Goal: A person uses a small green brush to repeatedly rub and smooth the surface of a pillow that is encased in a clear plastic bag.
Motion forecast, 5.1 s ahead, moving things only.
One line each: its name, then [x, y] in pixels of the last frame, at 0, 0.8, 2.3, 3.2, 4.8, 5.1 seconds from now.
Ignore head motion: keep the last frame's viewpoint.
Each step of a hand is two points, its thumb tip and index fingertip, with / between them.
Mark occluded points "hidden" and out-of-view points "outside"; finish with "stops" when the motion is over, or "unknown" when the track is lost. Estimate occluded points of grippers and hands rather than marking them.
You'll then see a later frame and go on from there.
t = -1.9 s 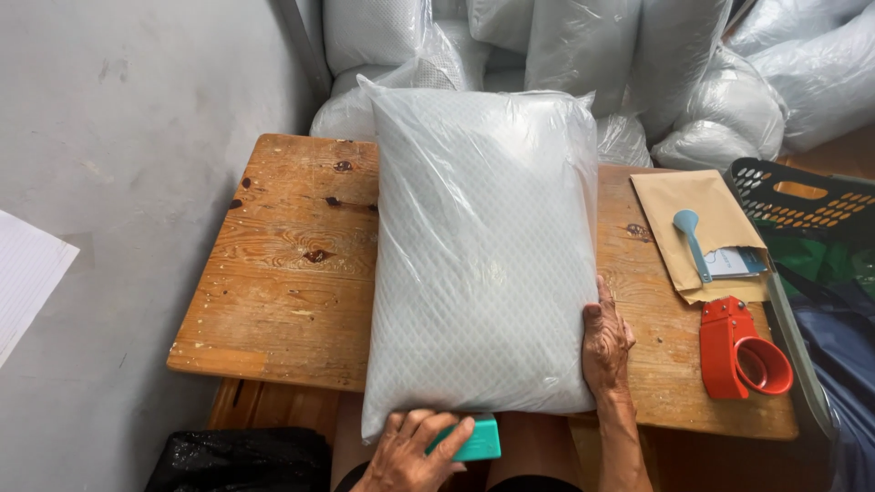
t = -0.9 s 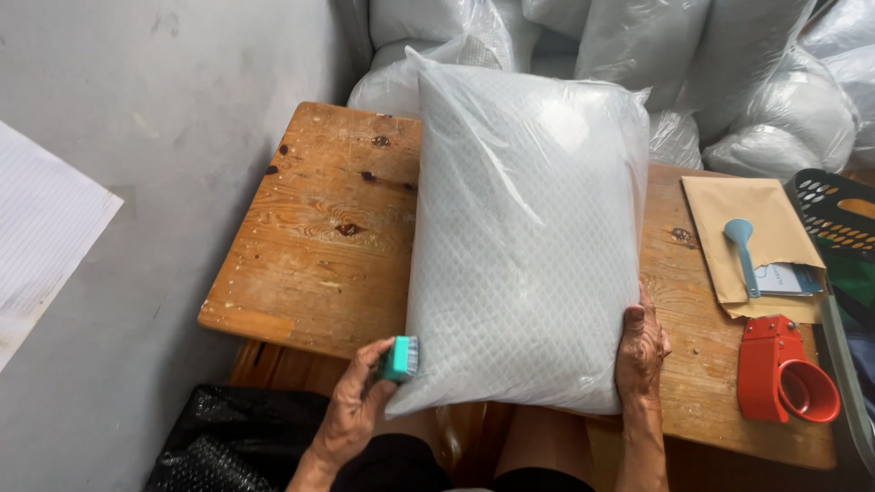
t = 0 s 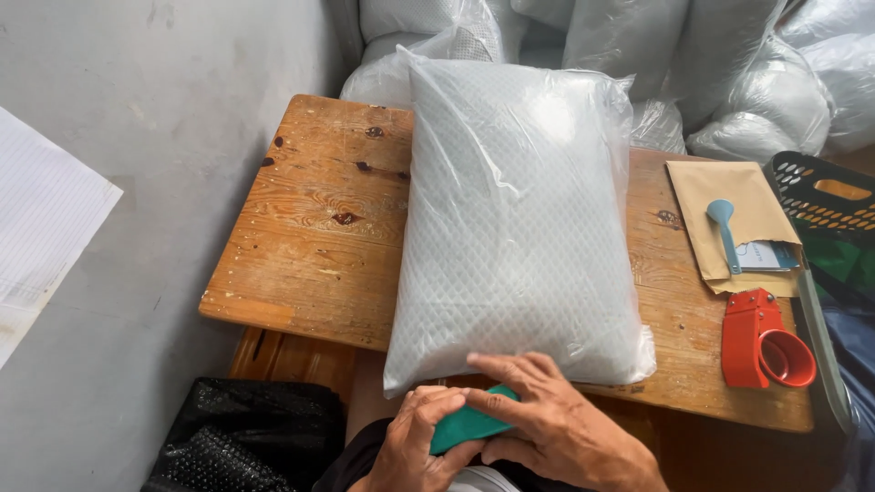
small green brush: [473, 421] [403, 365] [644, 412] [570, 358] [616, 377] [695, 282]
white pillow in clear plastic bag: [517, 225] [516, 218] [534, 230] [519, 238] [504, 224] [499, 222]
left hand: [481, 440]/[456, 400] [394, 377]/[400, 365] [559, 434]/[574, 347] [453, 392]/[441, 419] [430, 388]/[434, 402] [431, 386]/[434, 394]
right hand: [483, 448]/[467, 384] [410, 387]/[432, 363] [624, 421]/[653, 419] [551, 382]/[588, 365] [596, 393]/[644, 365] [704, 290]/[708, 271]

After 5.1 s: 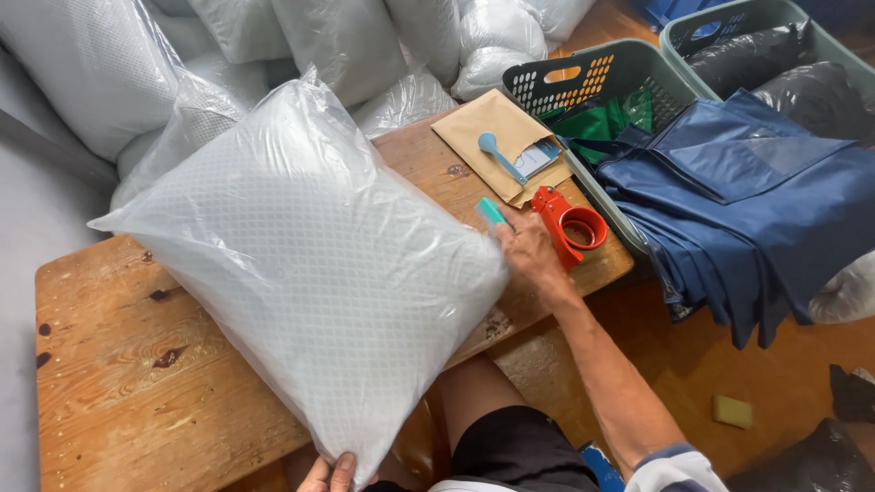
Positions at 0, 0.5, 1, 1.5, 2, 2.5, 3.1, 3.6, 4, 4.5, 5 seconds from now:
small green brush: [494, 216] [520, 283] [494, 313] [436, 353] [244, 399] [299, 490] [318, 416] [226, 284] [133, 211] [320, 307] [275, 256]
white pillow in clear plastic bag: [317, 267] [316, 265] [324, 264] [323, 272] [327, 266] [321, 266] [301, 291] [311, 264] [313, 250] [314, 259] [319, 271]
left hand: [349, 451]/[360, 454] [352, 456]/[357, 437] [352, 461]/[365, 459] [331, 466]/outside [310, 467]/[389, 419] [292, 471]/[359, 421] [327, 442]/[297, 395] [238, 300]/[216, 283] [140, 212]/[137, 235] [337, 325]/[313, 287] [288, 277]/[258, 234]
right hand: [499, 220]/[499, 200] [506, 304]/[530, 277] [479, 329]/[503, 308] [424, 383]/[449, 346] [289, 399]/[229, 400] [331, 490]/[297, 482] [313, 376]/[303, 316] [353, 306]/[350, 249] [354, 305]/[355, 250] [394, 270]/[388, 228] [403, 262]/[392, 228]

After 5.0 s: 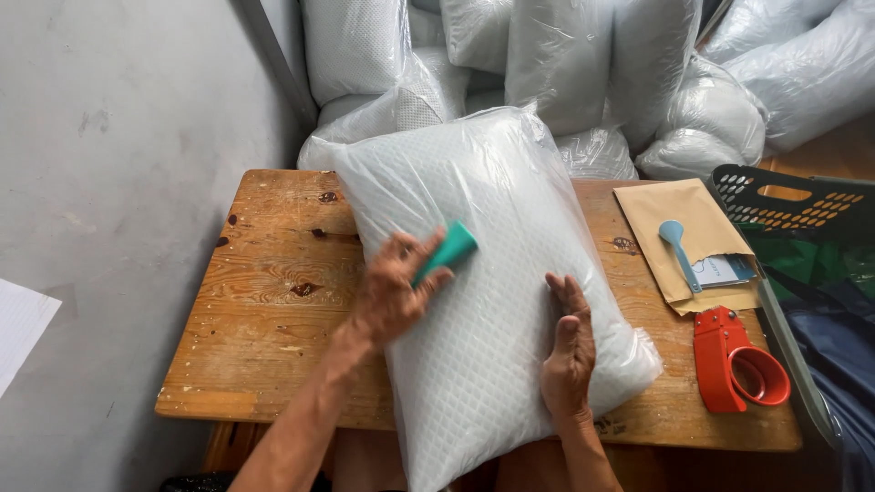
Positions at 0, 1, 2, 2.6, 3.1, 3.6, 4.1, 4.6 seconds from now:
small green brush: [446, 253] [591, 380] [544, 342] [592, 268] [473, 258] [575, 222] [588, 245] [506, 351]
white pillow in clear plastic bag: [485, 287] [510, 274] [541, 286] [495, 283] [489, 272] [478, 277] [487, 275] [483, 259]
left hand: [448, 276]/[442, 227] [589, 406]/[592, 362] [539, 283]/[523, 213] [516, 324]/[488, 248] [480, 318]/[423, 259] [513, 341]/[446, 252] [510, 341]/[443, 251] [493, 405]/[458, 313]
right hand: [572, 319]/[567, 279] [523, 482]/[571, 448] [548, 375]/[564, 324] [590, 285]/[603, 256] [479, 281]/[467, 250] [580, 238]/[576, 227] [574, 268]/[591, 239] [517, 376]/[499, 351]

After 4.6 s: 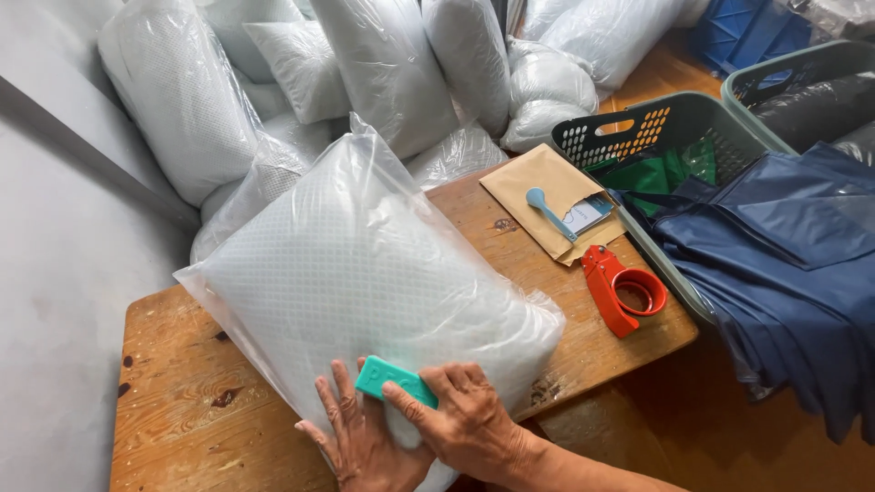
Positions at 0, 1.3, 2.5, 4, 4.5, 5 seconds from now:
small green brush: [394, 383] [514, 338] [546, 304] [449, 243] [375, 238] [299, 285]
white pillow in clear plastic bag: [366, 301] [362, 311] [365, 320] [381, 361] [378, 358] [371, 362]
left hand: [432, 428]/[360, 361] [454, 455]/[355, 365] [354, 421]/[281, 416] [343, 371]/[308, 323] [381, 356]/[287, 322] [390, 355]/[289, 311]
right hand: [413, 401]/[385, 386] [518, 364]/[527, 325] [547, 321]/[557, 286] [448, 262]/[455, 233] [385, 253]/[375, 233] [303, 303]/[287, 278]

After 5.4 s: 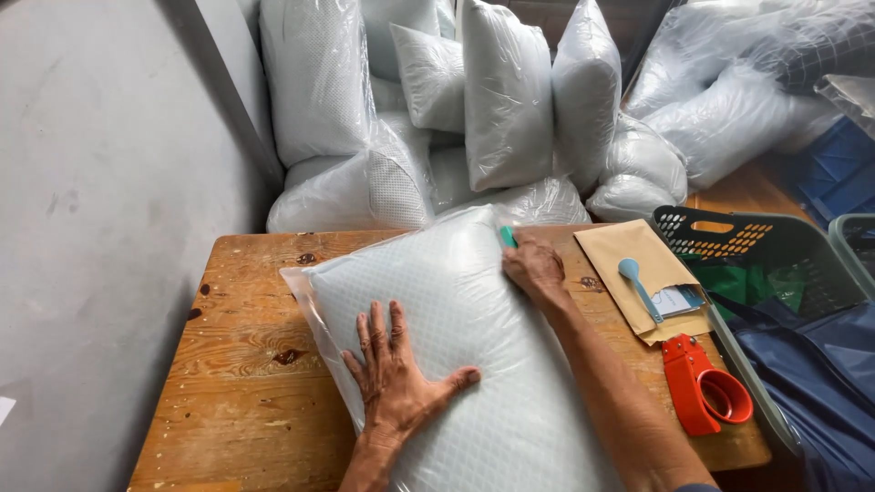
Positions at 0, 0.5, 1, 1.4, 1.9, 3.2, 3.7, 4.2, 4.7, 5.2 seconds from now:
small green brush: [509, 238] [380, 254] [375, 222] [432, 226] [498, 231] [578, 433] [552, 287] [550, 395] [581, 326] [585, 345]
white pillow in clear plastic bag: [458, 362] [454, 350] [448, 338] [459, 341] [461, 358] [476, 376] [452, 385] [457, 389] [431, 358] [445, 368]
left hand: [477, 373]/[390, 303] [451, 318]/[396, 271] [465, 325]/[389, 270] [460, 325]/[388, 278] [459, 322]/[389, 277] [442, 324]/[379, 282] [423, 395]/[329, 383] [443, 328]/[407, 286] [366, 340]/[284, 321] [494, 315]/[479, 276]
right hand: [513, 245]/[511, 232] [390, 272]/[377, 253] [392, 242]/[376, 230] [524, 221]/[521, 226] [503, 242]/[507, 223] [586, 471]/[606, 429] [566, 307]/[562, 275] [571, 426]/[570, 382] [592, 346]/[595, 309] [609, 356]/[576, 325]

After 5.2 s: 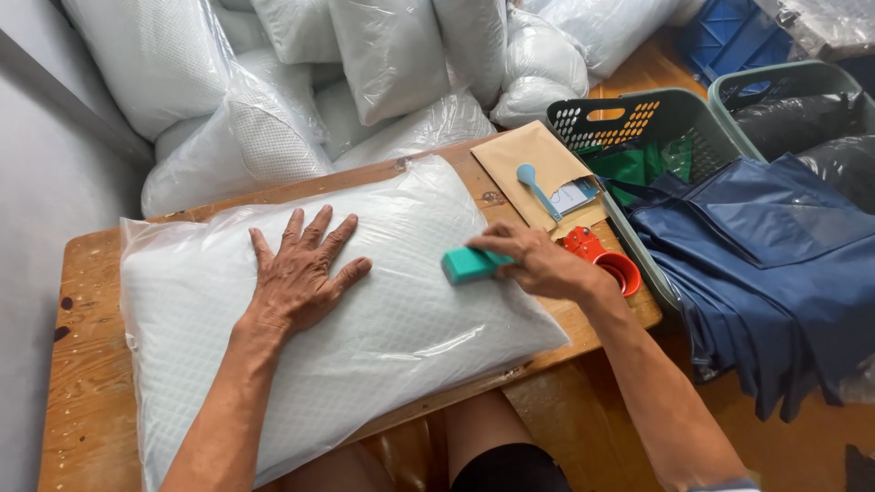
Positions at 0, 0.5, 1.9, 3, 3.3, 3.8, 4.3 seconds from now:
small green brush: [476, 262] [531, 305] [430, 288] [452, 213] [493, 314] [473, 355] [386, 287]
left hand: [371, 256]/[355, 218] [373, 263]/[357, 225] [369, 262]/[355, 226] [369, 262]/[354, 224] [371, 263]/[356, 226] [341, 248]/[343, 214] [307, 255]/[344, 243]
right hand: [499, 268]/[463, 245] [545, 319]/[520, 289] [458, 301]/[427, 265] [474, 225]/[454, 194] [513, 326]/[489, 297] [500, 376]/[478, 330] [417, 299]/[391, 266]

